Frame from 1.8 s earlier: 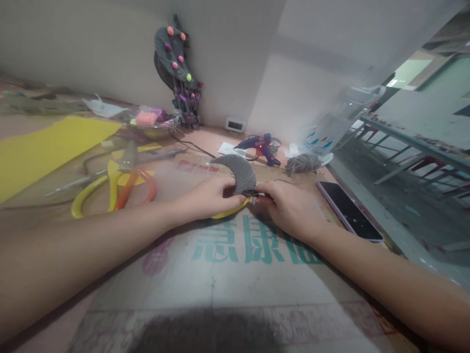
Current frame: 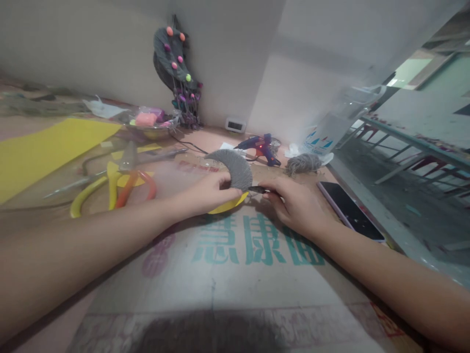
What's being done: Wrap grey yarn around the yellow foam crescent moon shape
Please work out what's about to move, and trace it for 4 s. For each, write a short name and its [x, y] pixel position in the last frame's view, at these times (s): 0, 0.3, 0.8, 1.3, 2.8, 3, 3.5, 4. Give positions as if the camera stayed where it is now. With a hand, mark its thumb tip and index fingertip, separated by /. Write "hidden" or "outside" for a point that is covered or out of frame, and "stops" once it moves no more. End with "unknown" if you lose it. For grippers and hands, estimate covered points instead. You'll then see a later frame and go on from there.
small dark thread snips: [262, 189] [262, 190] [263, 189] [263, 189] [263, 189] [265, 188] [260, 199] [261, 196]
right hand: [267, 192]/[259, 188] [268, 192]/[259, 188] [267, 193]/[259, 187] [268, 191]/[259, 187] [268, 190]/[258, 187] [267, 191]/[260, 184] [260, 201]/[253, 194] [261, 199]/[253, 192]

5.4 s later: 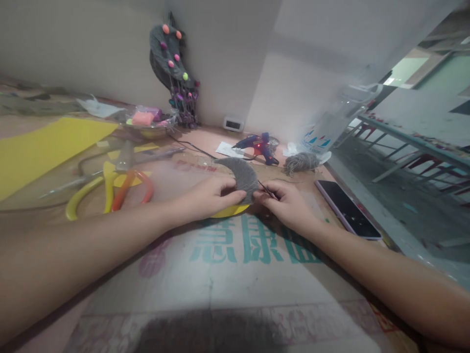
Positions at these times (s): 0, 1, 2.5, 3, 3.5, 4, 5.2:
small dark thread snips: [269, 191] [276, 179] [277, 176] [276, 176] [269, 187] [256, 204] [254, 203]
left hand: [247, 193]/[236, 202] [247, 196]/[237, 203] [246, 192]/[233, 203] [246, 195]/[234, 205] [246, 187]/[238, 200] [240, 176]/[230, 194] [242, 177]/[231, 195]
right hand: [254, 193]/[257, 202] [262, 180]/[266, 190] [263, 178]/[270, 189] [263, 178]/[269, 190] [257, 189]/[256, 193] [255, 206]/[247, 198] [249, 205]/[248, 202]

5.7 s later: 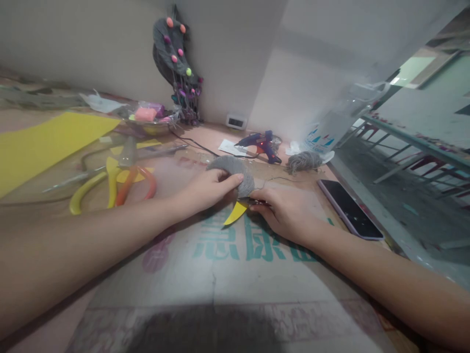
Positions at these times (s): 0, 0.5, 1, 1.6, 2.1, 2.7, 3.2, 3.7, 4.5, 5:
yellow crescent wrapped in grey yarn: [245, 183] [245, 184] [245, 183] [245, 183] [246, 183] [252, 176] [254, 174] [253, 173] [241, 179] [237, 167]
small dark thread snips: [257, 202] [255, 202] [260, 202] [255, 203] [262, 194] [273, 191] [275, 188] [274, 190] [265, 210] [277, 193]
left hand: [245, 176]/[233, 194] [245, 177]/[234, 195] [245, 177]/[235, 194] [246, 179]/[235, 195] [246, 177]/[234, 194] [248, 178]/[235, 194] [248, 191]/[237, 198] [248, 189]/[238, 198] [249, 178]/[241, 195] [249, 180]/[242, 190]
right hand: [252, 203]/[250, 200] [251, 204]/[251, 202] [255, 203]/[251, 200] [251, 204]/[250, 203] [259, 202]/[257, 190] [257, 194]/[261, 205] [258, 191]/[262, 200] [259, 190]/[266, 202] [269, 204]/[257, 201] [265, 192]/[258, 184]

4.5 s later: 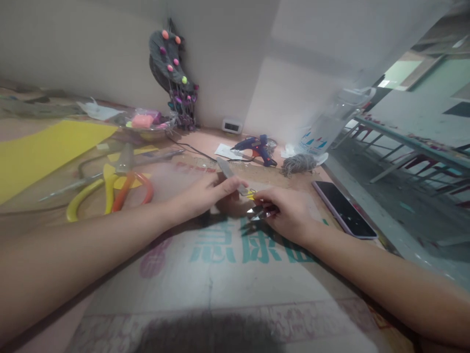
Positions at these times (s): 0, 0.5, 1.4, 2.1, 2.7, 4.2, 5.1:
yellow crescent wrapped in grey yarn: [236, 182] [232, 171] [243, 180] [241, 181] [237, 176] stops
small dark thread snips: [261, 213] [272, 195] [269, 200] [266, 200] [265, 190] [257, 195] [256, 193]
left hand: [244, 181]/[237, 198] [244, 184]/[238, 193] [249, 196]/[246, 196] [248, 193]/[243, 199] [247, 190]/[240, 196] stops
right hand: [265, 206]/[253, 204] [261, 195]/[253, 187] [252, 198]/[249, 201] [250, 202]/[253, 208] [262, 196]/[255, 187] [257, 199]/[249, 193] [256, 200]/[249, 191]

